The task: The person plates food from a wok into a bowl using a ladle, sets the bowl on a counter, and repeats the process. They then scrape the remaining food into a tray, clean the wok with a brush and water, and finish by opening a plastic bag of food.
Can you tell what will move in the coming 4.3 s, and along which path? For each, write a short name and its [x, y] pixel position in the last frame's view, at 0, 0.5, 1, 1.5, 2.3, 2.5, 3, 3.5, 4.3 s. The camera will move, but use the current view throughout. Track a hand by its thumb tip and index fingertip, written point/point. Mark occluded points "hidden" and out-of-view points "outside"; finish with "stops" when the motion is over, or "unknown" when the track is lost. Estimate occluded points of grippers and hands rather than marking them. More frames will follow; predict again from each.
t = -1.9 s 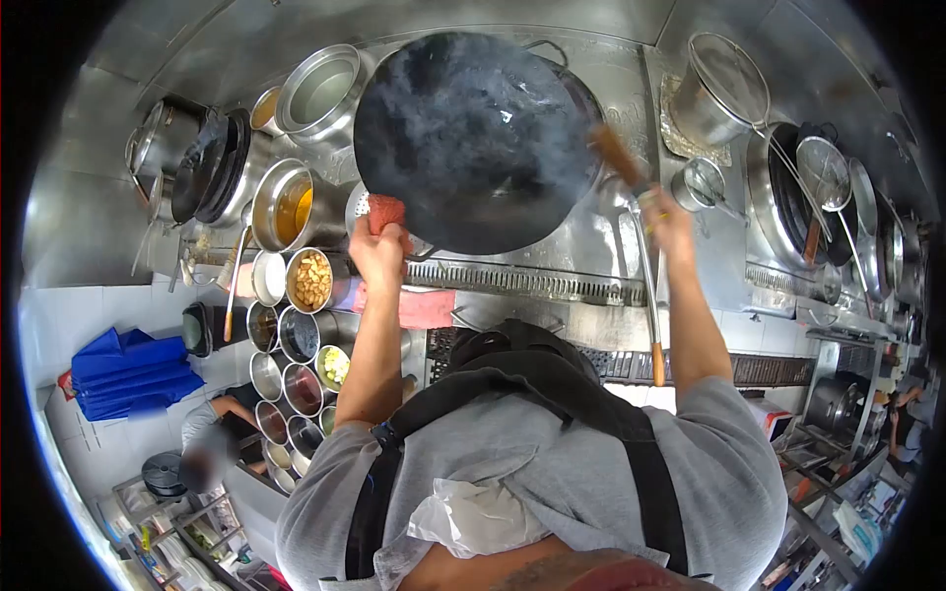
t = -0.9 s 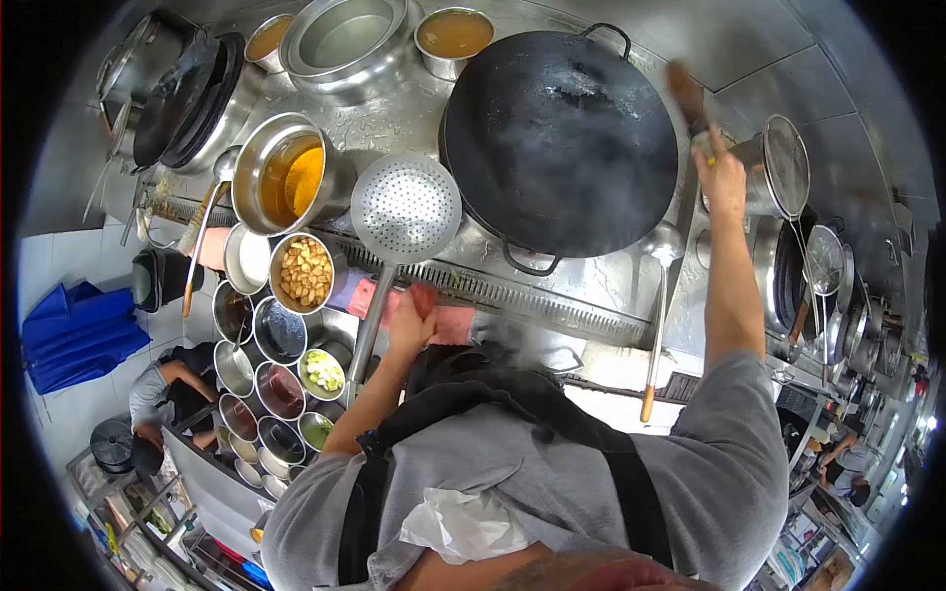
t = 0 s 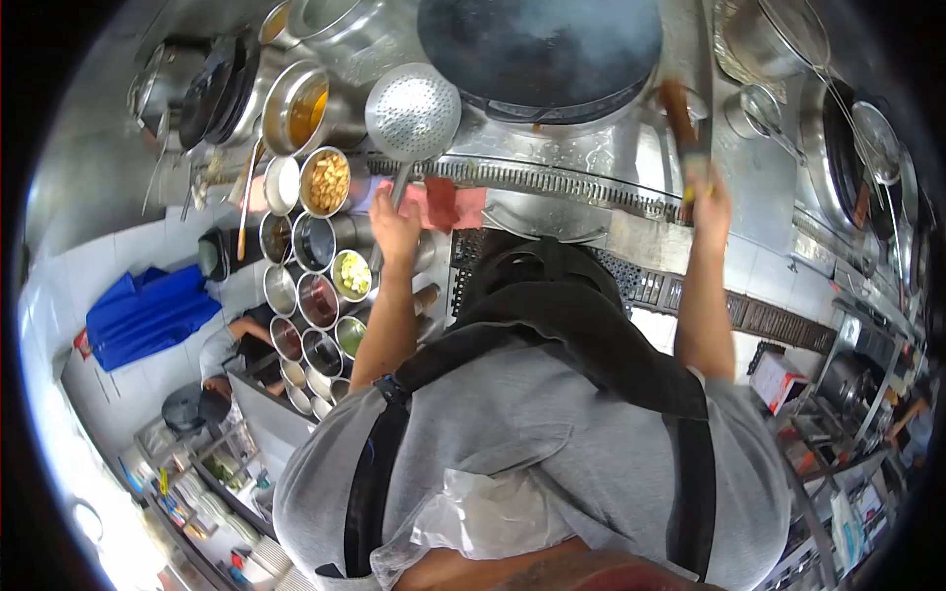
black wok: [540, 41] [540, 41] [540, 41] [541, 24] [575, 47] [527, 35] [462, 15] [628, 76] [582, 71]
bamboo wok brush: [684, 136] [522, 172] [676, 215] [665, 200] stops
perforated steel skimmer: [412, 112] [401, 108] [390, 99] [408, 109] stops
left hand: [415, 200]/[390, 183] [393, 224]/[379, 214] [394, 155]/[391, 143] [541, 122]/[526, 122] [615, 152]/[589, 155] [589, 143]/[571, 143] [563, 116]/[553, 111] [623, 145]/[581, 145] [593, 167]/[572, 152]
right hand: [691, 165]/[706, 155] [549, 196]/[540, 168] [686, 222]/[684, 214] [662, 247]/[681, 231] [652, 372]/[662, 366] [675, 359]/[686, 353] [594, 384]/[598, 379] [651, 406]/[653, 402] [620, 362]/[621, 359]

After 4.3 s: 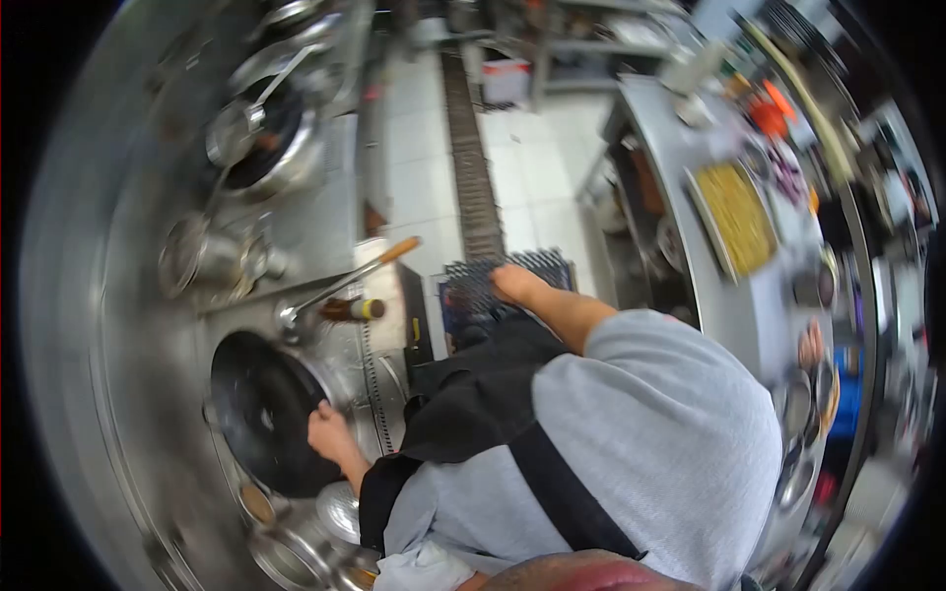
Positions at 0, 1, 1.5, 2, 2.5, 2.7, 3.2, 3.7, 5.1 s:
black wok: [273, 414] [265, 433] [264, 432] [261, 432] [261, 410] [280, 388] hidden hidden [249, 452]
steel tray of shredded vegetables: [735, 217] [735, 217] [735, 217] [735, 217] [732, 217] [725, 224] [727, 241] [756, 296] hidden
left hand: [322, 398]/[323, 411] [311, 407]/[310, 417] [311, 408]/[312, 418] [311, 410]/[311, 419] [312, 396]/[301, 403] [365, 324]/[355, 320] [503, 230]/[499, 223] [550, 237]/[544, 232] [310, 424]/[309, 426]
right hand: [498, 285]/[499, 283] [546, 313]/[543, 306] [551, 310]/[548, 306] [537, 289]/[536, 283] [739, 253]/[738, 263] [763, 265]/[759, 276] [771, 280]/[765, 287] [786, 339]/[783, 347] [434, 266]/[435, 259]

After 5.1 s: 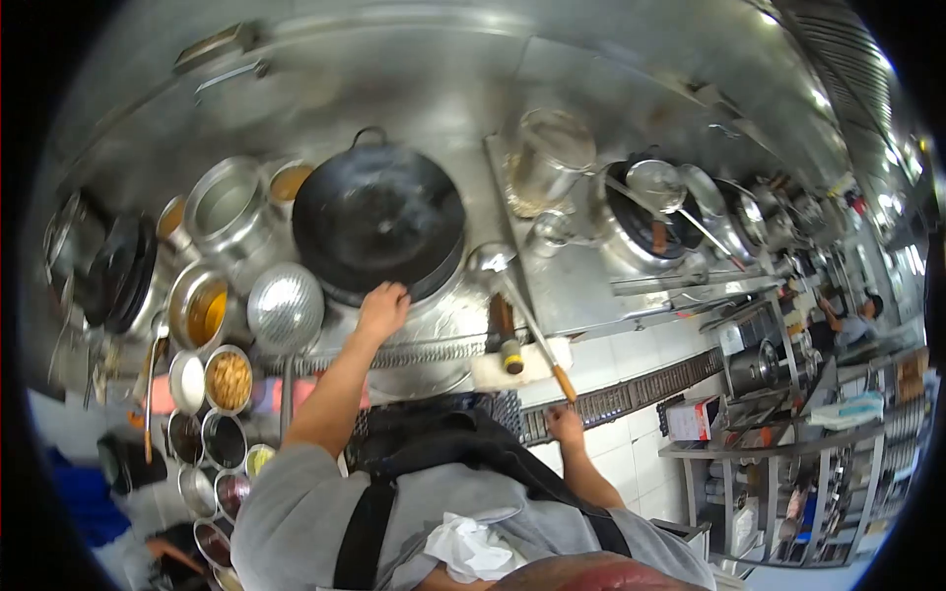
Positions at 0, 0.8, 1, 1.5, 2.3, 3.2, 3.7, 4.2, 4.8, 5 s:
black wok: [377, 217] [382, 221] [384, 220] [380, 220] [370, 258] [359, 240] [359, 241] [350, 241] [388, 218] [388, 218]
steel ladle with wooden handle: [526, 315] [526, 315] [526, 315] [526, 315] [526, 315] [526, 315] [526, 315] [526, 315] [541, 303] [595, 269]
left hand: [407, 296]/[402, 292] [411, 296]/[401, 295] [411, 296]/[402, 295] [411, 296]/[402, 293] [463, 291]/[460, 291] [469, 269]/[469, 268] [468, 273]/[468, 271] [436, 296]/[431, 298] [453, 304]/[451, 297] [563, 280]/[561, 274]
right hand: [548, 410]/[552, 409] [542, 445]/[543, 442] [538, 458]/[538, 458] [545, 454]/[546, 453] [531, 453]/[536, 449] [534, 463]/[538, 461] [529, 452]/[534, 447] [548, 426]/[553, 421] [579, 373]/[581, 365] [606, 362]/[604, 356]

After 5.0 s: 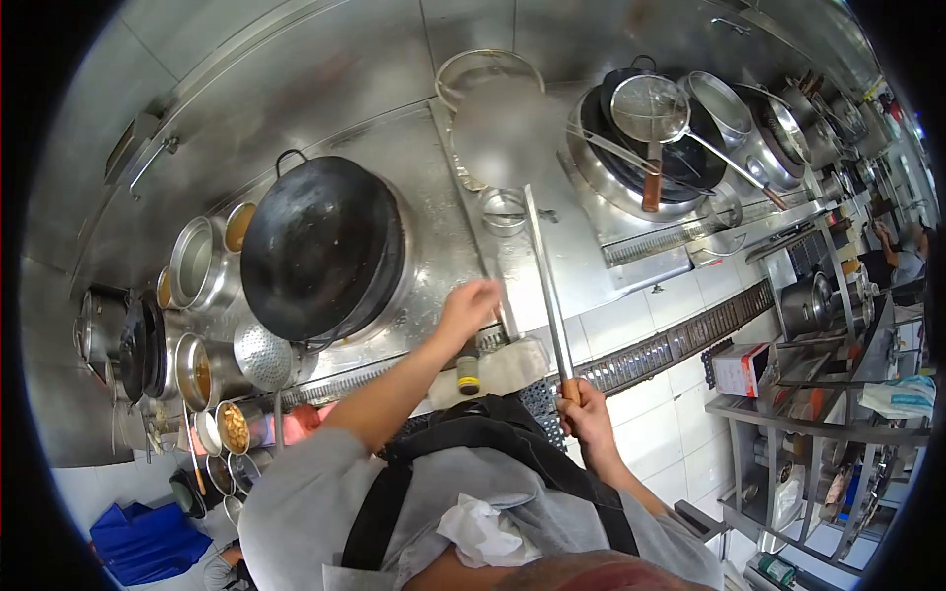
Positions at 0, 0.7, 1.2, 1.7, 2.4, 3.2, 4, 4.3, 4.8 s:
steel ladle with wooden handle: [542, 266] [602, 116] [545, 109] [543, 120] [409, 258] [483, 285] [482, 312] stops
fine mesh strainer with wire handle: [489, 83] [447, 94] [271, 261] [231, 285] [191, 320] [306, 151] [497, 85] stops
left hand: [496, 291]/[497, 281] [470, 186]/[471, 174] [348, 358]/[340, 343] [309, 383]/[301, 368] [257, 429]/[251, 413] [317, 346]/[318, 319] [394, 354]/[400, 350] [306, 343]/[315, 340] [426, 474]/[431, 465]
right hand: [557, 397]/[559, 386] [659, 215]/[658, 187] [586, 116]/[583, 116] [591, 146]/[583, 145] [446, 340]/[444, 311] [510, 372]/[509, 337] [528, 384]/[520, 359] [526, 383]/[521, 361] [498, 464]/[490, 460]

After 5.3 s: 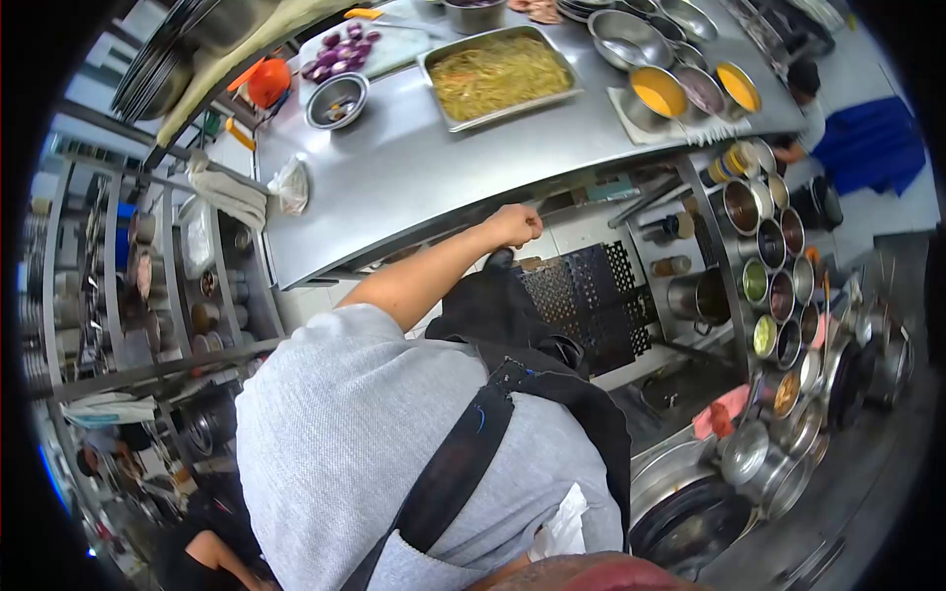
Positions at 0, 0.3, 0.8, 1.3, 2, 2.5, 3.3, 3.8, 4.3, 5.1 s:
clear plastic bag of food: [291, 186] [291, 186] [296, 188] [310, 194] [434, 152] [478, 134] [431, 113] [428, 123] [416, 137] [432, 141]
left hand: [538, 230]/[538, 230] [483, 184]/[485, 181] [275, 180]/[271, 183] [288, 187]/[290, 190] [428, 126]/[434, 126] [452, 103]/[458, 101] [419, 117]/[426, 96] [422, 93]/[422, 87] [403, 119]/[418, 99] [412, 121]/[419, 121]
right hand: [614, 361]/[617, 353] [590, 281]/[592, 274] [591, 261]/[593, 256] [571, 194]/[572, 191] [449, 130]/[451, 125] [509, 129]/[509, 126] [457, 127]/[458, 120] [465, 123]/[469, 112] [437, 119]/[442, 116] [441, 126]/[448, 102]

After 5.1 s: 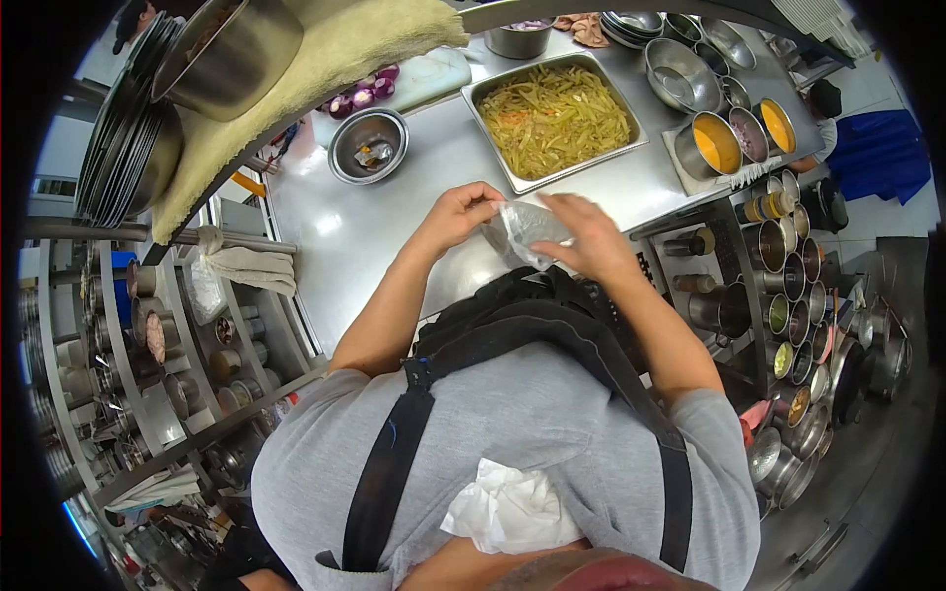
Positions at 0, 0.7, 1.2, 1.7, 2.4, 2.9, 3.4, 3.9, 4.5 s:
clear plastic bag of food: [525, 232] [554, 238] [533, 232] [520, 230] [523, 231] [506, 222] [495, 208] [531, 209] [511, 210]
left hand: [497, 203]/[503, 202] [501, 205]/[504, 205] [479, 194]/[484, 193] [472, 194]/[484, 197] [501, 250]/[515, 244] [510, 235]/[500, 231] [505, 215]/[506, 206] [528, 219]/[527, 208] [522, 225]/[520, 212]
right hand: [547, 228]/[552, 195] [581, 216]/[578, 225] [582, 243]/[594, 260] [568, 236]/[583, 202] [576, 205]/[575, 203] [621, 269]/[635, 246] [635, 425]/[637, 424] [608, 451]/[620, 458] [595, 431]/[603, 431]

